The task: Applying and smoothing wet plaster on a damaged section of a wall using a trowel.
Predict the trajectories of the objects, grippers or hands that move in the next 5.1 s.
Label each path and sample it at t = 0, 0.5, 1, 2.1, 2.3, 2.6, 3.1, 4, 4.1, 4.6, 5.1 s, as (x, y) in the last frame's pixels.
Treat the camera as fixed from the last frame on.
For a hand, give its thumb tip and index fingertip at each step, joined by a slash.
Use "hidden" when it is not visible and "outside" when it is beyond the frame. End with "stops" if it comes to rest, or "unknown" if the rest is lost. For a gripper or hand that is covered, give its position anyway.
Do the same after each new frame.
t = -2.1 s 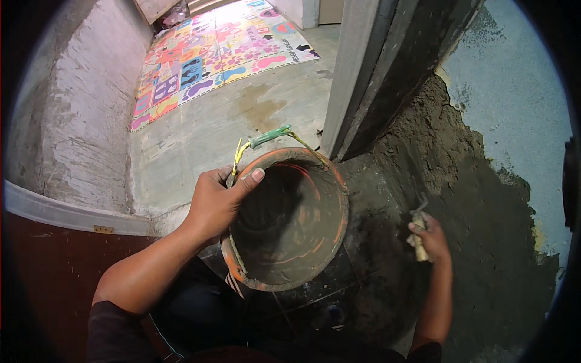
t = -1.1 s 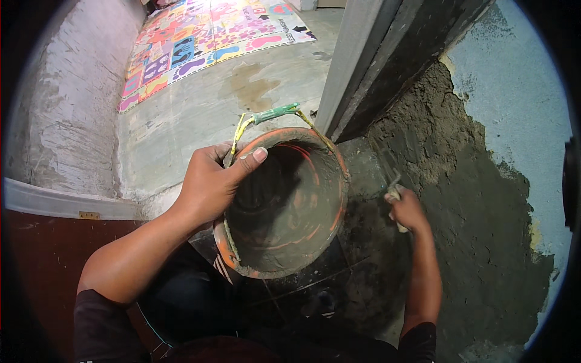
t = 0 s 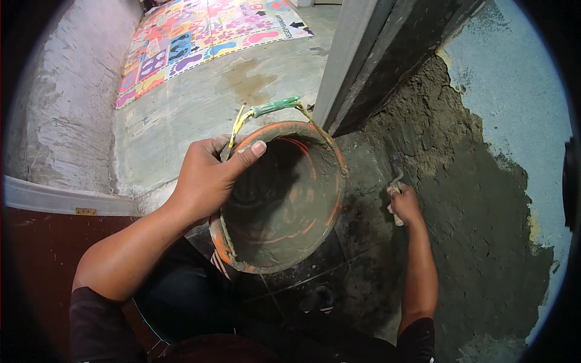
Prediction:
orange plaster bucket with green handle grip: (279, 196) (279, 195) (279, 193) (283, 197) (282, 193) (283, 186) (288, 179) (293, 170) (291, 169) (280, 174) (283, 174)
metal trowel with wooden handle: (396, 162) (405, 163) (415, 166) (413, 162) (435, 168) (316, 199) (289, 171) (307, 153) (294, 161) (277, 197) (269, 189)
left hand: (261, 146)/(256, 152) (261, 144)/(257, 152) (261, 143)/(257, 150) (262, 146)/(258, 152) (263, 144)/(257, 150) (261, 144)/(251, 146) (249, 140)/(242, 137) (252, 146)/(247, 133) (246, 142)/(243, 130) (231, 136)/(229, 128) (234, 141)/(232, 131)
right hand: (389, 190)/(392, 187) (405, 190)/(405, 190) (410, 198)/(412, 193) (409, 198)/(412, 191) (427, 211)/(430, 202) (370, 246)/(368, 219) (320, 205)/(315, 180) (329, 193)/(328, 169) (323, 199)/(321, 177) (313, 224)/(309, 215) (311, 225)/(301, 208)

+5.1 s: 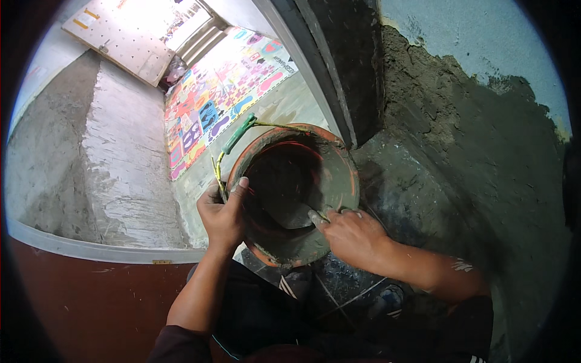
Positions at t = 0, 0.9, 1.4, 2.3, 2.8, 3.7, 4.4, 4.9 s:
orange plaster bucket with green handle grip: (292, 193) (292, 190) (294, 188) (289, 181) (282, 178) (276, 190) (285, 194) (284, 192)
metal trowel with wooden handle: (292, 209) (305, 200) (305, 206) (310, 228) (294, 197) (418, 180) (417, 157) (434, 150)
left hand: (244, 180)/(244, 174) (247, 181)/(245, 177) (257, 190)/(253, 182) (275, 209)/(266, 211) (242, 178)/(241, 175) (234, 169)/(237, 175) (244, 170)/(247, 179) (247, 169)/(251, 178)
right hand: (336, 230)/(326, 218) (351, 223)/(337, 204) (342, 228)/(329, 208) (320, 236)/(311, 225) (335, 236)/(322, 223) (421, 214)/(428, 204) (427, 178)/(425, 179) (445, 192)/(442, 180)

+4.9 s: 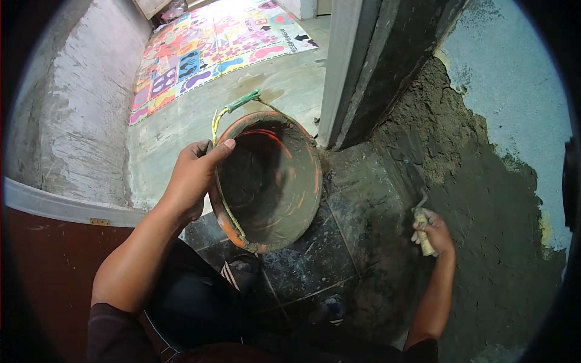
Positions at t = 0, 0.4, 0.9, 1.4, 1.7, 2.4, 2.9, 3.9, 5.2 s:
metal trowel with wooden handle: (416, 181) (399, 177) (412, 171) (389, 175) (401, 167) (389, 193) (362, 211) (381, 177) (412, 172)
right hand: (415, 223)/(413, 210) (395, 211)/(401, 200) (408, 203)/(416, 192) (389, 205)/(397, 194) (401, 198)/(407, 190) (389, 220)/(397, 211) (365, 233)/(372, 227) (382, 206)/(387, 204) (411, 196)/(416, 194)

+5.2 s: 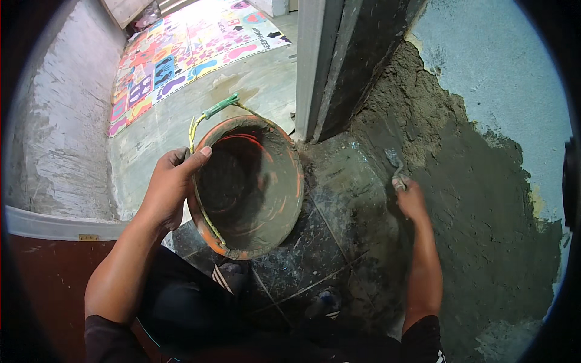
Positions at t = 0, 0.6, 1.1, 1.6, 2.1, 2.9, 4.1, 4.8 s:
metal trowel with wooden handle: (393, 158) (347, 182) (357, 160) (361, 158) (370, 154) (360, 160) (372, 164) (318, 217)
right hand: (394, 181)/(399, 179) (352, 214)/(358, 207) (358, 189)/(364, 182) (358, 185)/(366, 183) (370, 176)/(377, 174) (361, 191)/(367, 190) (375, 187)/(381, 185) (332, 246)/(336, 237)

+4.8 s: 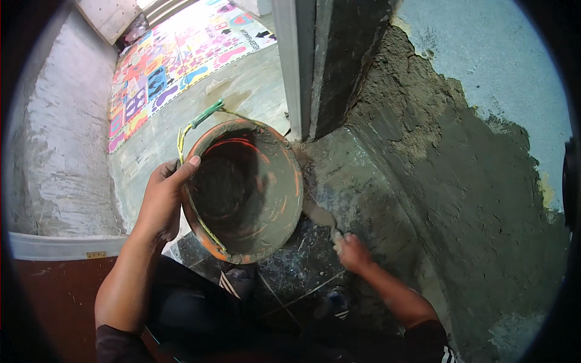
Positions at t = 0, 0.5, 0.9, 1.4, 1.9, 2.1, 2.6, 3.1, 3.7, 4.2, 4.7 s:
metal trowel with wooden handle: (321, 216) (349, 166) (348, 165) (350, 163) (358, 150) (358, 148) (369, 142) (360, 155) (371, 145) (367, 162) (380, 163)
right hand: (337, 245)/(341, 236) (349, 196)/(355, 184) (350, 195)/(356, 183) (349, 193)/(355, 182) (359, 190)/(365, 178) (359, 190)/(366, 176) (370, 170)/(379, 162) (363, 188)/(370, 184) (373, 176)/(381, 170) (372, 197)/(379, 192) (383, 193)/(390, 188)

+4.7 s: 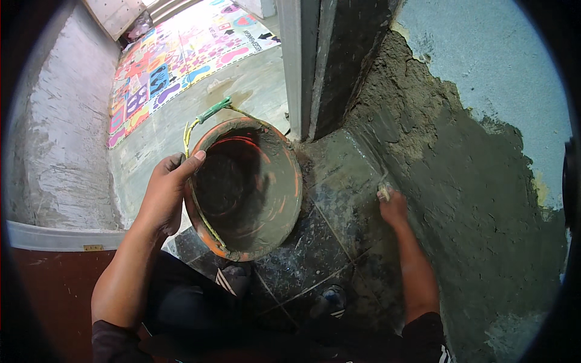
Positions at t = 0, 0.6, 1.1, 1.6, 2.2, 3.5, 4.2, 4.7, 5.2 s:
orange plaster bucket with green handle grip: (243, 188) (246, 191) (243, 192) (244, 193) (245, 192) (246, 198) (244, 198) (249, 198) (263, 200)
metal trowel with wooden handle: (378, 164) (378, 164) (400, 169) (387, 174) (366, 162) (367, 167) (409, 138) (354, 162) (288, 194)
left hand: (201, 152)/(203, 164) (203, 152)/(205, 165) (208, 155)/(209, 170) (205, 156)/(209, 165) (205, 156)/(210, 166) (204, 158)/(208, 168) (205, 158)/(209, 169) (216, 166)/(215, 173) (226, 176)/(224, 171)
right hand: (380, 194)/(387, 190) (382, 196)/(388, 191) (399, 208)/(407, 195) (392, 207)/(400, 200) (371, 199)/(378, 188) (370, 201)/(376, 192) (409, 181)/(417, 171) (362, 230)/(369, 208) (316, 240)/(309, 214)

